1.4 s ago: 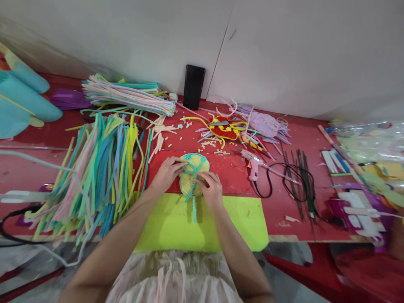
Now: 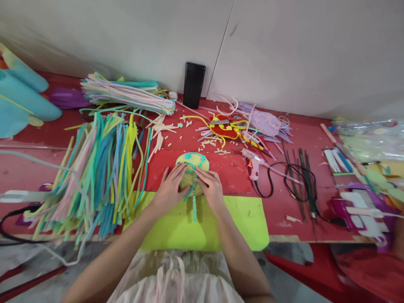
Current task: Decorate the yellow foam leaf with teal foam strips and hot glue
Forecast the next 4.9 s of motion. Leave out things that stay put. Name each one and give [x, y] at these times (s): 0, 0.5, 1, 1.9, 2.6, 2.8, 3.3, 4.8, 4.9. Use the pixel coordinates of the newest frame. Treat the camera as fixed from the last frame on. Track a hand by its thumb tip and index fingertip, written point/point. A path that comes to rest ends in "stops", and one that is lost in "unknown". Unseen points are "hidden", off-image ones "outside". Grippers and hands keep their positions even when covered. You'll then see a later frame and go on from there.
teal foam strip: [193, 171] [192, 170] [193, 169] [196, 170] [197, 168] [197, 169] [233, 127] [211, 149] [212, 153]
left hand: [188, 185]/[189, 168] [192, 191]/[191, 186] [194, 185]/[196, 171] [193, 185]/[196, 172] [193, 186]/[196, 172] [188, 183]/[191, 171] [203, 170]/[203, 165] [195, 167]/[199, 165] [195, 166]/[196, 163]
right hand: [197, 179]/[194, 170] [198, 179]/[195, 170] [199, 179]/[195, 170] [198, 178]/[199, 178] [197, 177]/[198, 179] [199, 178]/[200, 179] [220, 157]/[218, 160] [198, 165]/[197, 165] [201, 164]/[200, 165]

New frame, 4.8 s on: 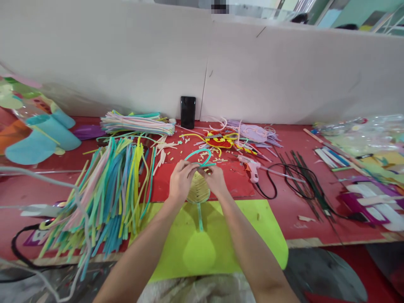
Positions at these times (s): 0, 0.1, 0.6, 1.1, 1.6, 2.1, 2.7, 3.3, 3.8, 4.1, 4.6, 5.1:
teal foam strip: [208, 152] [209, 155] [197, 164] [205, 159] [216, 153] [209, 151] [208, 149] [205, 150] [211, 151] [207, 153] [214, 151] [217, 158]
left hand: [196, 169]/[199, 166] [195, 167]/[197, 165] [189, 166]/[193, 167] [193, 167]/[192, 167] [195, 168]/[195, 168] stops

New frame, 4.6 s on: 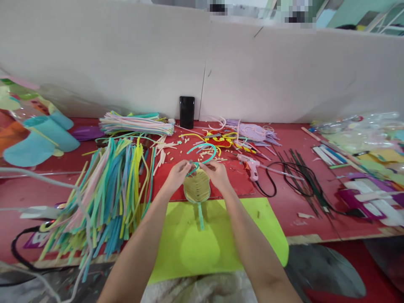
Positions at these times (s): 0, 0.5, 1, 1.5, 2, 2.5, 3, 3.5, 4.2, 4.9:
teal foam strip: [214, 151] [217, 157] [220, 158] [224, 158] [225, 158] [222, 158] [220, 158] [217, 159] [203, 176] [204, 166]
left hand: [192, 164]/[194, 169] [195, 171]/[195, 171] [196, 170]/[197, 168] [196, 167]/[198, 166] [198, 167]/[197, 165] [196, 167]/[194, 166] [197, 168]/[194, 167] [194, 166]/[196, 165] stops

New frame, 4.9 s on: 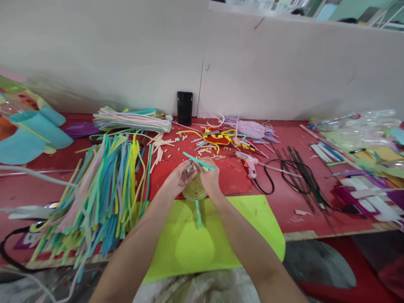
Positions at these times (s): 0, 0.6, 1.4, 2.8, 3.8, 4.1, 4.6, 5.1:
teal foam strip: [202, 163] [220, 158] [220, 157] [219, 157] [226, 148] [214, 149] [211, 150] [211, 150]
left hand: [189, 164]/[191, 163] [196, 166]/[193, 167] [196, 166]/[197, 167] [193, 165]/[194, 163] [172, 154]/[176, 157] [189, 162]/[190, 162] [190, 164]/[192, 164] [191, 164]/[194, 159]
right hand: [197, 162]/[195, 164] [198, 161]/[197, 163] [199, 163]/[199, 163] [200, 161]/[199, 161] [213, 154]/[212, 157] [201, 160]/[200, 161] [199, 161]/[198, 164] [198, 161]/[198, 165]

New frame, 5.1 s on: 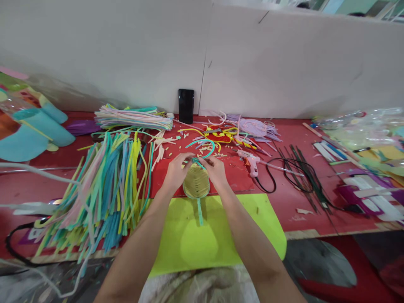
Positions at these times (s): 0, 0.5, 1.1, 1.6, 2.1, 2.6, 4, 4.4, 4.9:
teal foam strip: [213, 148] [212, 150] [215, 148] [214, 156] [221, 154] [218, 153] [212, 154] [212, 153] [212, 150]
left hand: [192, 162]/[195, 157] [194, 165]/[197, 162] [193, 162]/[194, 161] [198, 171]/[200, 173] [192, 160]/[190, 161] [193, 161]/[191, 159] [195, 163]/[193, 163] stops
right hand: [200, 159]/[200, 163] [198, 159]/[198, 161] [201, 158]/[200, 159] [199, 169]/[197, 168] [200, 161]/[199, 159] [201, 158]/[200, 158] [197, 162]/[197, 163] stops

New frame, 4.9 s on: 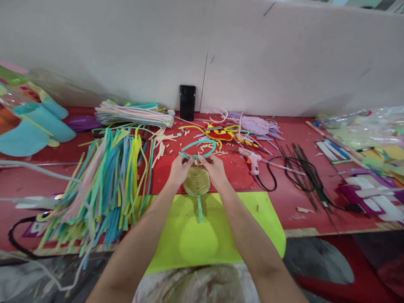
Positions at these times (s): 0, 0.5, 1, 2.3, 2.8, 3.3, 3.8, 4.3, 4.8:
teal foam strip: [213, 147] [215, 148] [214, 148] [223, 145] [215, 146] [219, 152] [219, 154] [220, 153] [219, 151]
left hand: [195, 158]/[193, 159] [191, 156]/[193, 157] [194, 158]/[195, 158] [180, 148]/[183, 148] [195, 158]/[195, 159] [197, 160]/[195, 163] stops
right hand: [199, 157]/[200, 161] [200, 157]/[200, 160] [200, 156]/[201, 161] [208, 152]/[207, 157] [199, 156]/[199, 159] stops

